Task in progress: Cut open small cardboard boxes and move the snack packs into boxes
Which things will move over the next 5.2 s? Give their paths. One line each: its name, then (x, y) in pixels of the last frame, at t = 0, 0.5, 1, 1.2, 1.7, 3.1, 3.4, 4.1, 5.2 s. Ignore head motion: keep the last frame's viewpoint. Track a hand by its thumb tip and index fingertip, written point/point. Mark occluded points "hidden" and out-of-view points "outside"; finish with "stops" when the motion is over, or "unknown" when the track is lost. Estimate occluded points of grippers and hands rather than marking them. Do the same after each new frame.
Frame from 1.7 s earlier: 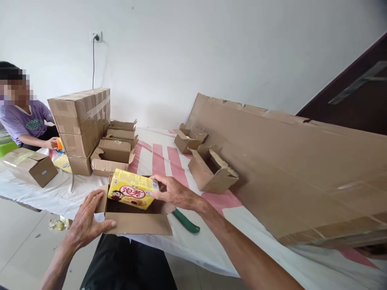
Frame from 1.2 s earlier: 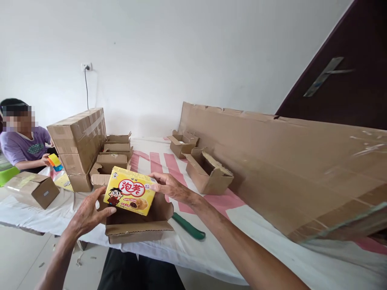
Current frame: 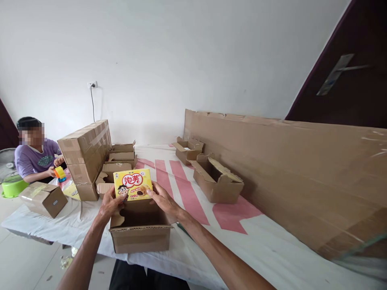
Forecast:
yellow snack pack: (133, 184) (133, 185) (134, 185) (129, 184) (89, 180) hidden (124, 183) (125, 169) (125, 170)
left hand: (129, 193)/(126, 189) (130, 192)/(126, 189) (130, 192)/(126, 190) (123, 193)/(120, 187) (87, 193)/(82, 185) unknown
right hand: (145, 190)/(143, 182) (144, 189)/(142, 182) (144, 189)/(142, 182) (149, 194)/(149, 180) (157, 210)/(160, 217) (178, 204)/(165, 211) (174, 210)/(165, 217) (173, 214)/(164, 220) (167, 217)/(163, 223)

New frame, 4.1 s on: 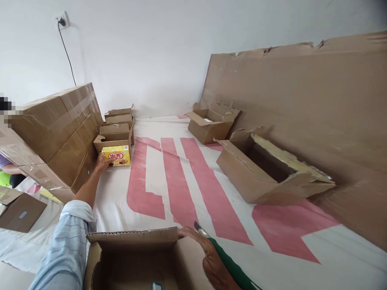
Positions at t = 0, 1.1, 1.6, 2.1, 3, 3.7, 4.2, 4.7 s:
small cardboard box: (139, 266) (143, 274) (142, 278) (137, 281) (121, 222) (122, 213) (112, 166) (110, 166)
right hand: (192, 244)/(175, 239) (179, 237)/(172, 242) (177, 237)/(171, 241) (176, 235)/(171, 240) (177, 237)/(172, 240) (176, 237)/(172, 241) (175, 236)/(171, 239) (180, 245)/(174, 238)

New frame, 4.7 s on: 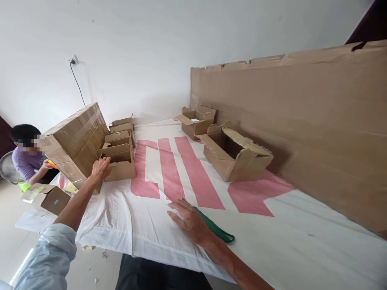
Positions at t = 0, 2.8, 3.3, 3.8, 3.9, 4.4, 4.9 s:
small cardboard box: (48, 199) (48, 199) (142, 213) (149, 213) stops
green utility knife: (213, 226) (213, 226) (213, 226) (195, 212) (194, 213) (159, 192) (122, 208)
left hand: (109, 168)/(111, 162) (161, 173)/(162, 165) (114, 204)/(115, 201) (113, 212)/(114, 210) (114, 213)/(115, 210) (117, 213)/(118, 209) (117, 214)/(119, 208)

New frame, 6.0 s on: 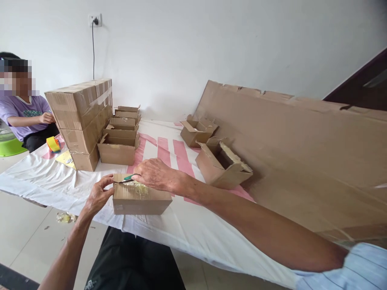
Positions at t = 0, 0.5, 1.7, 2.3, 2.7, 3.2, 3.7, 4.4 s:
green utility knife: (130, 178) (159, 178) (206, 216) stops
green and white drink carton: hidden hidden (136, 195) (136, 195) (136, 195) (136, 195) (128, 196) (158, 172)
left hand: (118, 187)/(118, 183) (119, 186)/(118, 182) (117, 207)/(120, 167) (123, 202)/(124, 171) (121, 183)/(128, 171) (127, 208)/(115, 178) (132, 203)/(120, 171) (130, 199)/(129, 189)
right hand: (135, 176)/(142, 182) (154, 176)/(169, 182) (155, 206)/(149, 171) (151, 199)/(145, 174) (165, 183)/(154, 172) (161, 190)/(161, 196) (137, 197)/(134, 199) (161, 184)/(157, 176)

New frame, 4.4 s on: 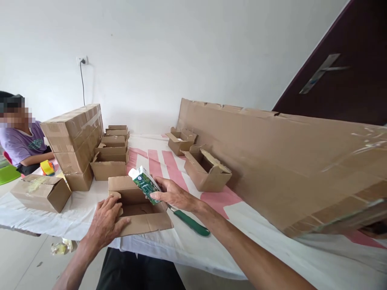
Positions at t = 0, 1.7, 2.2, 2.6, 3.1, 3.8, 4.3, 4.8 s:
small cardboard box: (139, 206) (136, 206) (136, 206) (136, 206) (138, 203) (145, 214) (149, 202) (149, 198)
green and white drink carton: (146, 184) (128, 164) (129, 161) (131, 156) (103, 159) (117, 182) (117, 180) (120, 168)
left hand: (126, 215)/(124, 205) (132, 176)/(131, 166) (132, 173)/(130, 160) (133, 169)/(130, 155) (110, 171)/(103, 158) (110, 182)/(114, 178) (112, 179)/(116, 178) (114, 170)/(118, 168)

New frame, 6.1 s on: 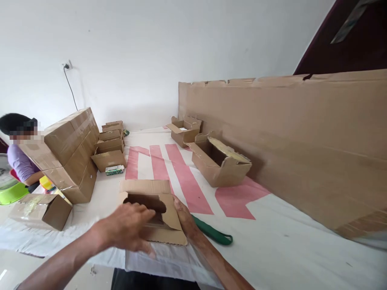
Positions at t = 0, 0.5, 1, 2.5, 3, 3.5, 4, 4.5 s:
small cardboard box: (150, 211) (120, 187) (110, 171) (109, 173) stops
small cardboard box: (42, 211) (42, 211) (42, 211) (42, 211) (57, 214) (71, 217) (124, 217) (130, 218)
green utility knife: (210, 230) (210, 230) (210, 230) (195, 224) (196, 222) (196, 221) (193, 220) (174, 228)
left hand: (152, 243)/(154, 216) (117, 197)/(121, 197) (107, 176)/(111, 174) (52, 220)/(49, 214) unknown
right hand: (174, 197)/(159, 195) (167, 220)/(163, 208) (166, 228)/(163, 218) (198, 227)/(203, 230) (199, 224)/(200, 224) (198, 224)/(201, 225) (194, 222)/(196, 222) (171, 215)/(169, 216)

